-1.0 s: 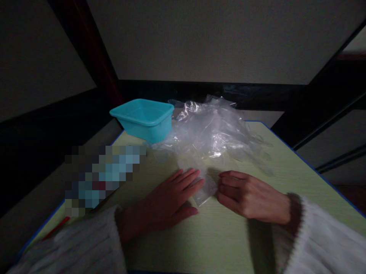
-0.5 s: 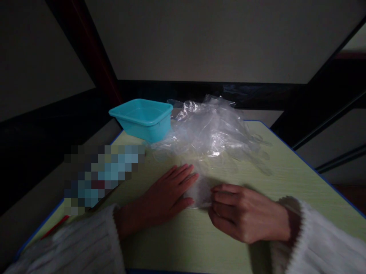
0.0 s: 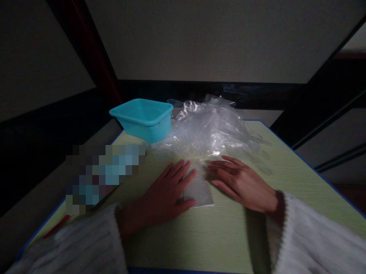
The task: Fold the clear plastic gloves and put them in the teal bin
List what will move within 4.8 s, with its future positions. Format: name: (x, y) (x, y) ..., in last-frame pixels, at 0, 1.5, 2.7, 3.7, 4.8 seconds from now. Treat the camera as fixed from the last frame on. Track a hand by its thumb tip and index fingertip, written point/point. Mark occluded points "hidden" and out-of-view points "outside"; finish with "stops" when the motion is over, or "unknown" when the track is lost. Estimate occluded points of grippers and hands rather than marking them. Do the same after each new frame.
left hand: (192, 203)/(196, 173) (195, 206)/(199, 176) (192, 199)/(194, 200) (191, 194)/(193, 198) (185, 188)/(192, 190)
right hand: (212, 181)/(208, 175) (208, 186)/(203, 173) (209, 205)/(212, 212) (209, 199)/(203, 191) (210, 196)/(198, 189)

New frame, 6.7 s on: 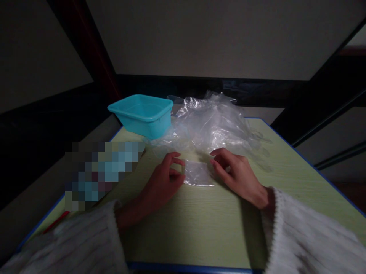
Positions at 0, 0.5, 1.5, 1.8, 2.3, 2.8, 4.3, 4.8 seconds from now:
left hand: (182, 175)/(182, 158) (182, 175)/(181, 157) (189, 184)/(193, 165) (189, 185)/(193, 165) (192, 193)/(192, 168) (193, 195)/(191, 168) (190, 196)/(193, 168) (191, 193)/(198, 163)
right hand: (213, 161)/(210, 159) (197, 206)/(189, 172) (197, 210)/(191, 170) (198, 210)/(190, 171) (198, 211)/(190, 173) (202, 210)/(187, 181) (211, 213)/(193, 186) (204, 191)/(201, 188)

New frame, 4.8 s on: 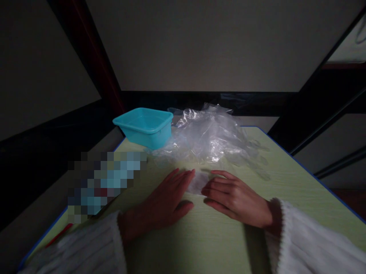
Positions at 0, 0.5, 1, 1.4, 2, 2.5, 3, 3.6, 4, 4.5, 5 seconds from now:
clear plastic glove: (198, 182) (198, 182) (197, 181) (197, 182) (198, 185) (204, 194) (196, 180) (190, 174) (193, 172) (198, 177) (197, 181)
left hand: (191, 203)/(197, 172) (189, 199)/(198, 173) (188, 192)/(195, 183) (187, 188)/(192, 190) (188, 190)/(193, 194) (197, 193)/(193, 200) (189, 179)/(186, 183) (185, 173)/(181, 176) (186, 177)/(186, 179) (187, 183)/(184, 163) (188, 186)/(193, 177)
right hand: (204, 201)/(201, 198) (202, 195)/(204, 200) (206, 192)/(203, 198) (210, 192)/(204, 197) (208, 189)/(205, 194) (210, 184)/(208, 177) (206, 182)/(205, 158) (198, 191)/(195, 167) (197, 193)/(192, 168) (201, 185)/(197, 174) (200, 189)/(194, 177)

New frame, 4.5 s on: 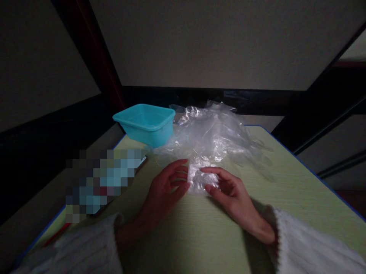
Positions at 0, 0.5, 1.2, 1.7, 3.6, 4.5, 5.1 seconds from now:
clear plastic glove: (201, 177) (200, 181) (198, 181) (199, 179) (196, 181) (258, 136) (218, 139)
teal plastic bin: (146, 124) (146, 124) (146, 124) (146, 124) (144, 121) (202, 131) (226, 149)
left hand: (190, 183)/(187, 162) (191, 186)/(196, 177) (190, 186)/(194, 172) (188, 182)/(189, 162) (145, 123)/(148, 123) (193, 166)/(198, 165) (205, 188)/(201, 194)
right hand: (204, 185)/(201, 174) (203, 190)/(197, 177) (202, 189)/(194, 183) (202, 188)/(195, 171) (195, 189)/(191, 174) (260, 151)/(261, 126) (226, 145)/(214, 131)

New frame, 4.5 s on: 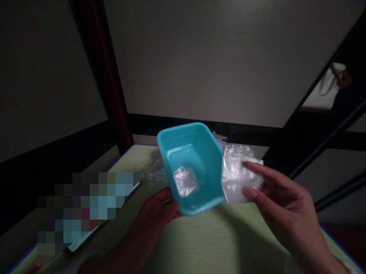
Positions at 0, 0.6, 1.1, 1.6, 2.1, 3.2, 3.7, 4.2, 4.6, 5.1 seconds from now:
clear plastic glove: (239, 174) (209, 171) (202, 168) (198, 171) (191, 167) hidden (187, 165) (190, 168) (187, 162) (157, 144)
teal plastic bin: (193, 168) (213, 185) (217, 192) (217, 190) (213, 186) (214, 185) (216, 187) (211, 180) (202, 169) (168, 140)
left hand: (184, 199)/(189, 196) (195, 222)/(191, 228) (201, 229)/(195, 233) (200, 228)/(191, 232) (200, 224)/(197, 224) (198, 221)/(196, 221) (199, 220)/(195, 222) (196, 209)/(192, 210) (188, 198)/(188, 197) (160, 165)/(159, 165)
right hand: (242, 187)/(241, 165) (216, 177)/(205, 163) (208, 173)/(204, 172) (208, 177)/(199, 172) (189, 165)/(190, 158) unknown

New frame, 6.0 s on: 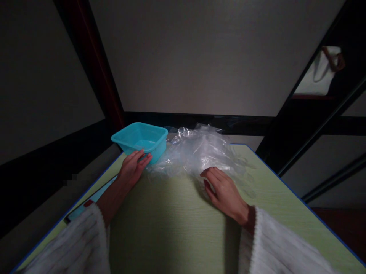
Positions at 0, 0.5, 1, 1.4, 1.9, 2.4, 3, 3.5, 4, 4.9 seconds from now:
clear plastic glove: hidden (209, 164) (211, 174) (208, 185) (205, 205) (206, 214) (200, 227) (201, 230) stops
right hand: (207, 182)/(199, 181) (208, 183)/(201, 185) (206, 210)/(203, 196) (198, 234)/(191, 205) outside/(172, 251) (194, 270)/(180, 249) (212, 216)/(200, 196) (195, 216)/(190, 190) (200, 227)/(195, 190) (224, 253)/(201, 196)

